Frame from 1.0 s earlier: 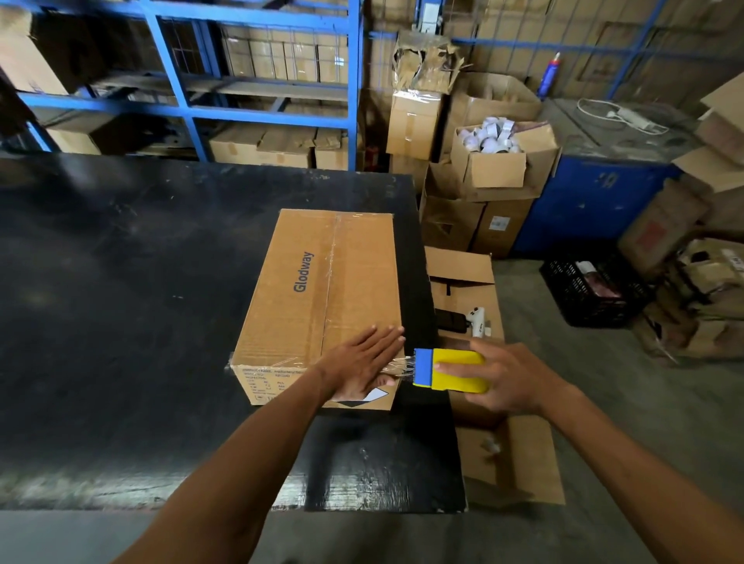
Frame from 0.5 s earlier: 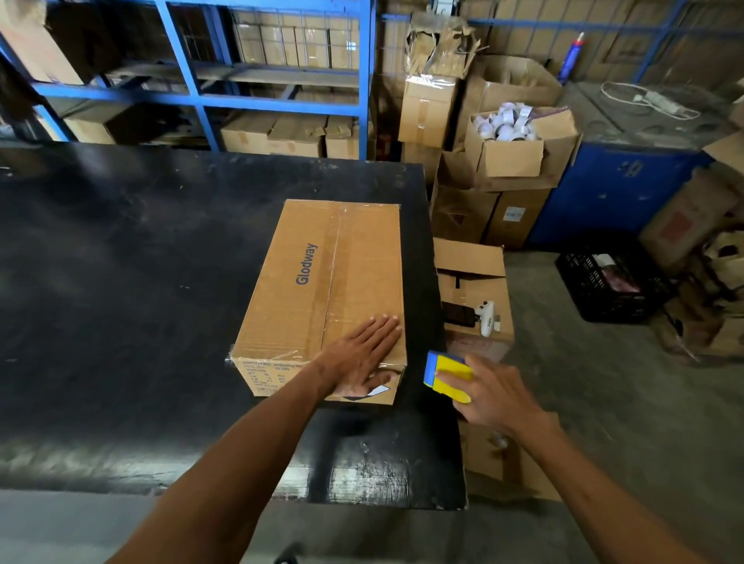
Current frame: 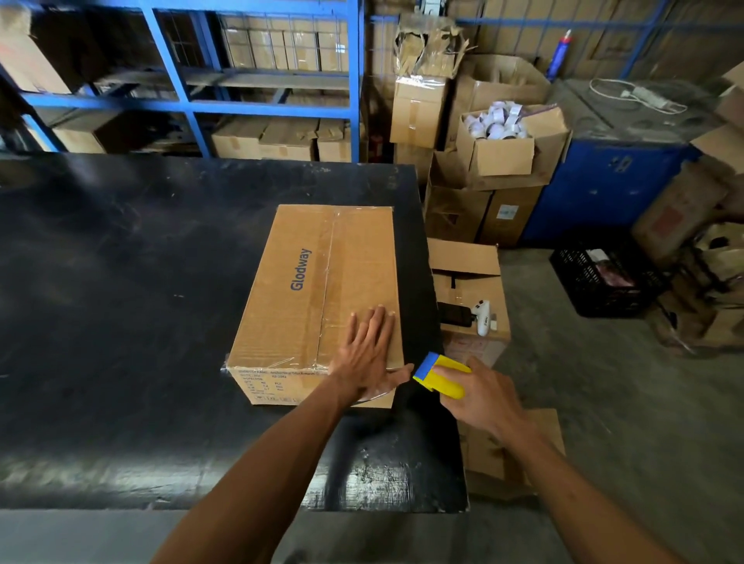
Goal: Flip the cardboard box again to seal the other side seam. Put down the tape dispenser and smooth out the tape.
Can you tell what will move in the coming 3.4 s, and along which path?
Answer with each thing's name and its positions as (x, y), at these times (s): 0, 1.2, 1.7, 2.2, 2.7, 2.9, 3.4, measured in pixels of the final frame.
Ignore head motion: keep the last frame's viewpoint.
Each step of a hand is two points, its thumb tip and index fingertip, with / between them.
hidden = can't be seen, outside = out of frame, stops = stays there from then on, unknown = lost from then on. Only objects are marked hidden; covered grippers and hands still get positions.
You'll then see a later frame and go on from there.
brown Glodway cardboard box: (323, 298) (323, 298) (270, 299) (255, 292) (270, 283) (277, 277) (286, 269)
yellow and blue tape dispenser: (443, 377) (428, 386) stops
left hand: (413, 364)/(388, 312) (409, 355)/(359, 309) (295, 389)/(284, 321) (241, 355)/(209, 310) (212, 334)/(211, 280) (223, 312)/(215, 270) (240, 289)/(224, 257)
right hand: (443, 395)/(436, 367) (400, 292)/(414, 278) (307, 323)/(326, 297) (261, 315)/(287, 280) (273, 314)/(298, 273) (282, 311)/(307, 269) (285, 298)/(314, 262)

